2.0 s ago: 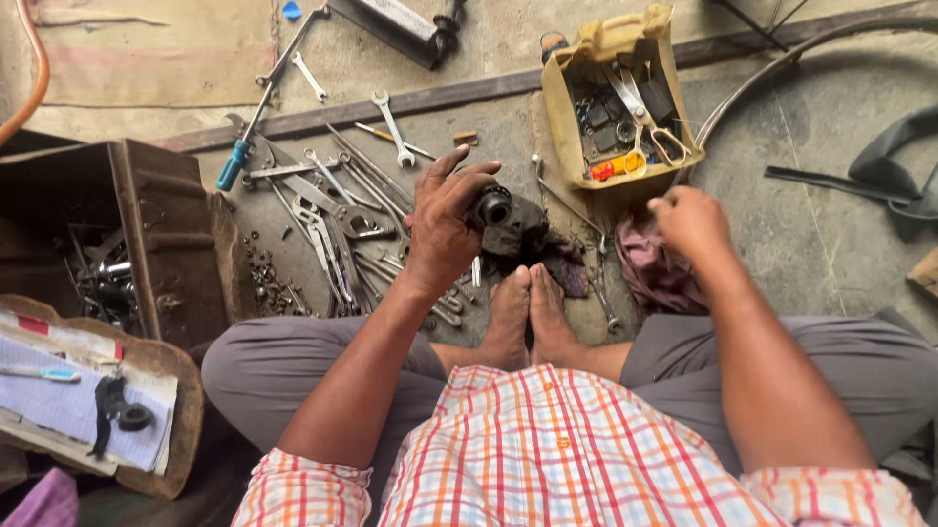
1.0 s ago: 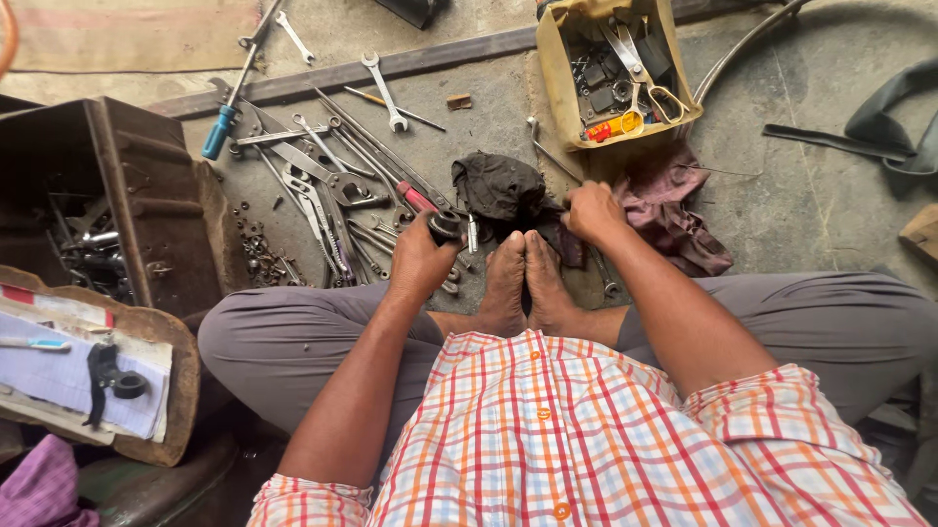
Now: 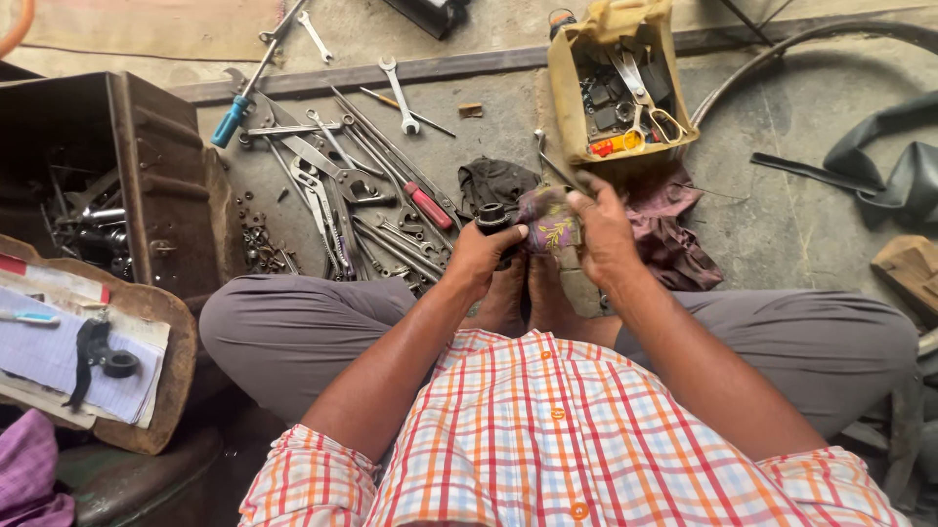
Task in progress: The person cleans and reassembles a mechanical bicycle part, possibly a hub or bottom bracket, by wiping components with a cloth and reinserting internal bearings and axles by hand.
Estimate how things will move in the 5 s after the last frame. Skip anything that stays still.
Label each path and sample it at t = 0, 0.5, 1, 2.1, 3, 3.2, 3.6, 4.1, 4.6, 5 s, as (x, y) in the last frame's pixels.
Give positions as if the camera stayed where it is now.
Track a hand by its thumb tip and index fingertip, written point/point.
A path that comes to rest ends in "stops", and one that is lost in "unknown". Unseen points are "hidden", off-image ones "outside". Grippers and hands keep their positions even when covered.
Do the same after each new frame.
black metal bicycle hub: (494, 224) (510, 229) (517, 231) (516, 208) (508, 212) (502, 204) (503, 209) (515, 212) (511, 221) (509, 206)
small greasy purple and yellow rag: (548, 220) (561, 231) (574, 207) (538, 238) (524, 251) (542, 228) (524, 271) (537, 249) (527, 271) (523, 265)
left hand: (522, 233)/(520, 227) (533, 241)/(523, 229) (531, 241)/(522, 219) (500, 201)/(511, 186) (505, 211)/(507, 200) (503, 209)/(501, 191) (514, 220)/(513, 207) (507, 218)/(521, 204) (502, 230)/(519, 207) (502, 209)/(516, 180)
right hand: (573, 200)/(573, 181) (560, 226)/(555, 221) (554, 247)/(547, 226) (559, 200)/(560, 195) (528, 234)/(528, 224) (568, 186)/(573, 180) (530, 298)/(535, 284) (549, 298)/(556, 281) (544, 282)/(542, 266) (508, 266)/(518, 282)

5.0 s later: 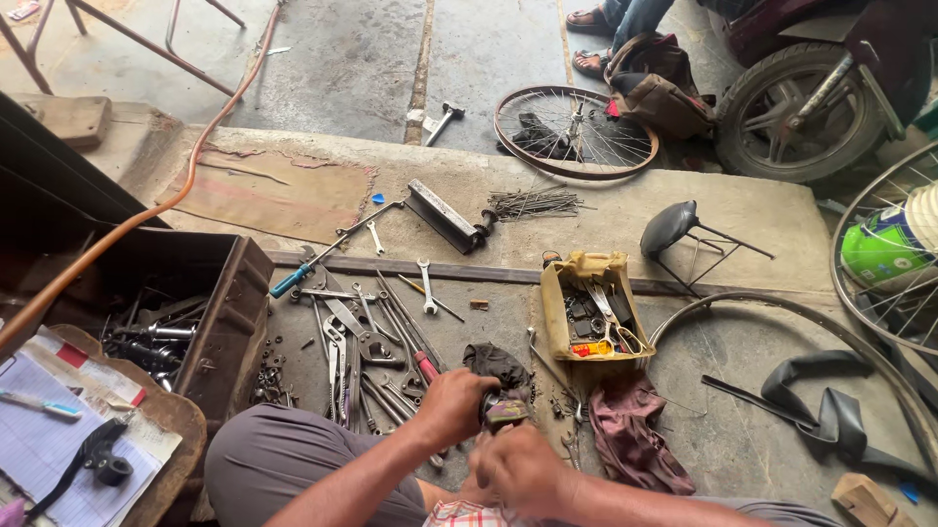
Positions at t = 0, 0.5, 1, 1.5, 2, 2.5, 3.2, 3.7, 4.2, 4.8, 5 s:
black metal bicycle hub: (490, 408) (489, 432) (498, 414) (493, 427) (506, 421) (506, 402) (497, 411) (499, 425) (505, 438) (496, 459) (497, 446)
small greasy purple and yellow rag: (507, 414) (518, 428) (521, 417) (515, 425) (529, 429) (537, 393) (559, 391) (517, 402) (523, 421) (512, 439) (513, 434)
left hand: (483, 409)/(497, 386) (484, 458)/(490, 438) (488, 425)/(492, 401) (492, 448)/(489, 434) (493, 429)/(495, 415) (505, 409)/(502, 389) (513, 429)/(495, 406) (504, 444)/(505, 405) (497, 449)/(505, 422) (485, 469)/(491, 449) (487, 455)/(496, 435)
right hand: (485, 458)/(491, 480) (525, 503)/(533, 481) (497, 468)/(505, 480) (512, 433)/(510, 455) (510, 494)/(520, 485) (566, 359)/(551, 365) (581, 372)/(566, 369) (530, 431)/(523, 416) (530, 457)/(522, 441) (534, 462)/(517, 450) (525, 460)/(513, 445)

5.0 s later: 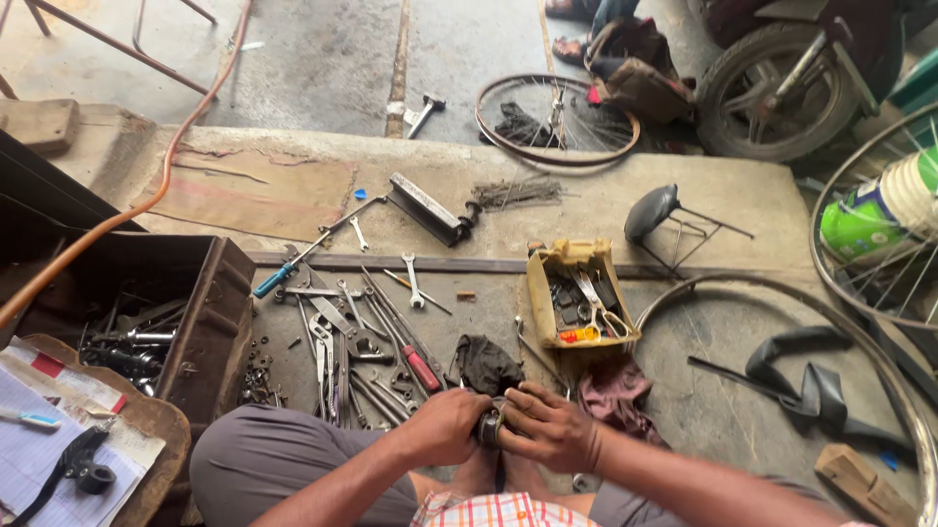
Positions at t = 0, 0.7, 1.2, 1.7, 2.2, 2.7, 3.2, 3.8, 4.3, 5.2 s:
black metal bicycle hub: (488, 426) (482, 414) (490, 423) (457, 357) (475, 367) (460, 356) (472, 368) (494, 420) (489, 417) (475, 388)
small greasy purple and yellow rag: (503, 414) (506, 416) (505, 414) (515, 385) (533, 399) (519, 394) (521, 397) (525, 407) (509, 423) (575, 391)
left hand: (478, 435)/(487, 415) (479, 426)/(477, 396) (478, 434)/(487, 410) (478, 364)/(453, 351) (504, 389)/(500, 370) (485, 372)/(476, 353) (486, 377)/(470, 350) (497, 430)/(501, 404) (484, 404)/(483, 398) (467, 402)/(470, 373)
right hand: (516, 440)/(503, 425) (491, 433)/(497, 417) (517, 440)/(507, 424) (537, 368)/(528, 358) (546, 364)/(535, 351) (549, 386)/(531, 378) (540, 387)/(526, 385) (532, 433)/(521, 426) (502, 435)/(502, 432) (562, 382)/(574, 376)

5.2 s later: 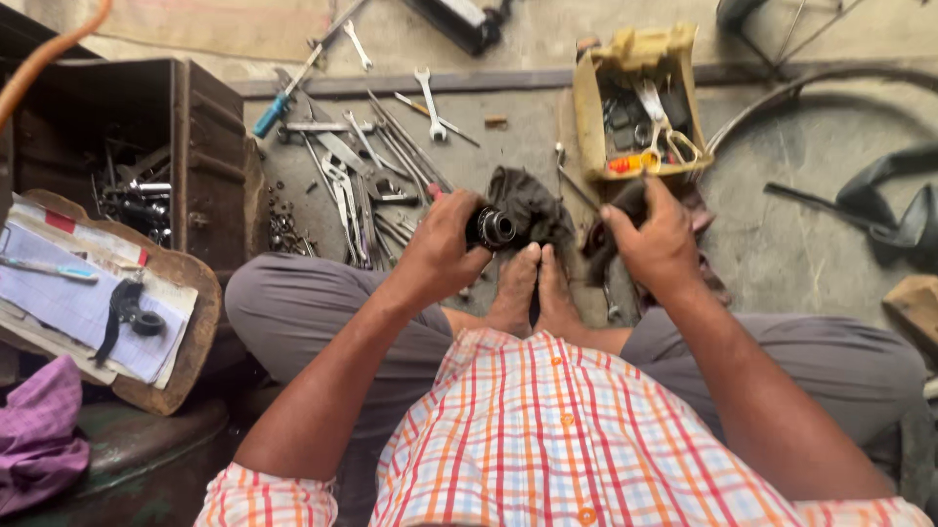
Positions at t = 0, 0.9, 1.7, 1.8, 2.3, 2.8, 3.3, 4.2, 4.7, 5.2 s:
black metal bicycle hub: (491, 227) (527, 292) (528, 286) (530, 284) (507, 255) (508, 251) (508, 259) (527, 260) (519, 237) (528, 260)
small greasy purple and yellow rag: (616, 224) (564, 226) (538, 178) (535, 173) (521, 225) (506, 243) (521, 273) (549, 257) (542, 267) (569, 256)
left hand: (483, 243)/(484, 210) (539, 318)/(538, 295) (530, 301)/(526, 262) (528, 303)/(528, 278) (508, 279)/(521, 249) (512, 258)/(510, 226) (504, 289)/(513, 264) (514, 279)/(523, 263) (502, 250)/(512, 226) (517, 270)/(518, 250)
right hand: (601, 214)/(616, 207) (604, 212)/(615, 210) (584, 225)/(598, 215) (575, 231)/(590, 217) (560, 327)/(567, 308) (511, 308)/(526, 320) (531, 340)/(548, 327) (547, 335)/(540, 305) (537, 298)/(548, 299) (532, 309)/(540, 312)

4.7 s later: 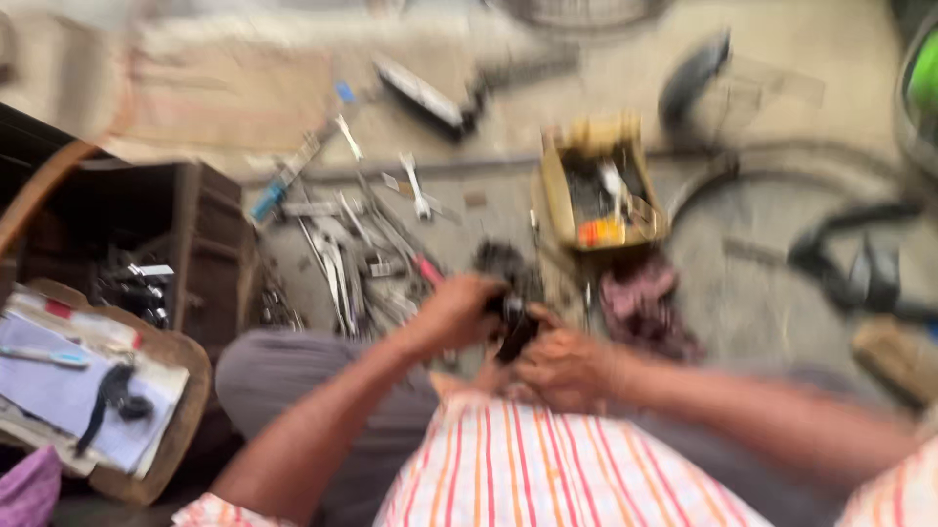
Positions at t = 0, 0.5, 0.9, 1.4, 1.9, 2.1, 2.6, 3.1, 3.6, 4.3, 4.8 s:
black metal bicycle hub: (509, 309) (519, 331) (527, 344) (518, 323) (490, 303) (476, 320) (484, 331) (544, 337) (536, 362) (523, 363) (534, 348)
small greasy purple and yellow rag: (520, 331) (553, 287) (554, 281) (535, 236) (541, 288) (539, 315) (540, 291) stops
large pink cloth: (645, 307) (645, 307) (645, 307) (645, 307) (645, 307) (645, 307) (635, 316) (640, 298) (576, 300) (561, 309) (580, 314)
left hand: (494, 322)/(502, 299) (509, 341)/(508, 321) (518, 364)/(520, 345) (501, 323)/(515, 294) (493, 317)/(482, 299) (488, 331)/(470, 313) (490, 347)/(483, 329) (535, 354)/(542, 331) (542, 379)/(551, 361) (526, 374)/(532, 352) (523, 365)/(535, 330)
right hand: (529, 367)/(540, 368) (523, 377)/(532, 380) (556, 390)/(560, 371) (550, 315)/(542, 357) (592, 281)/(571, 298) (574, 330)/(574, 325) (632, 322)/(663, 307) (630, 329)/(623, 318) (556, 382)/(566, 365) (552, 372)/(548, 362) (597, 345)/(595, 330)

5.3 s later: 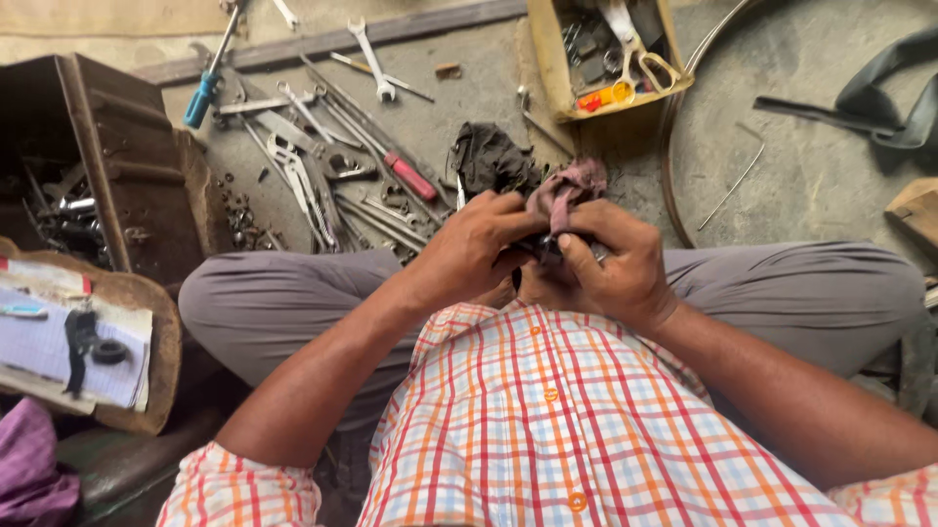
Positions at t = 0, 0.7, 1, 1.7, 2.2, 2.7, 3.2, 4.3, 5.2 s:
black metal bicycle hub: (539, 247) (538, 260) (510, 263) (506, 215) (487, 196) (513, 214) (511, 214) (550, 302) (553, 299)
large pink cloth: (566, 198) (559, 196) (547, 206) (563, 220) (589, 214) (568, 242) (573, 223) (525, 215) (528, 208)
left hand: (528, 263)/(544, 232) (523, 273)/(551, 233) (518, 291)/(533, 262) (540, 247)/(526, 220) (517, 225)/(509, 203) (541, 239)/(532, 214) (529, 239)/(524, 218) (535, 310)/(554, 275) (541, 310)/(556, 275)
right hand: (559, 247)/(558, 230) (562, 252)/(563, 242) (554, 289)/(547, 274) (595, 198)/(586, 191) (658, 163)/(663, 141) (561, 223)/(557, 197) (585, 199)/(578, 189) (579, 305)/(557, 290) (576, 304)/(560, 292)

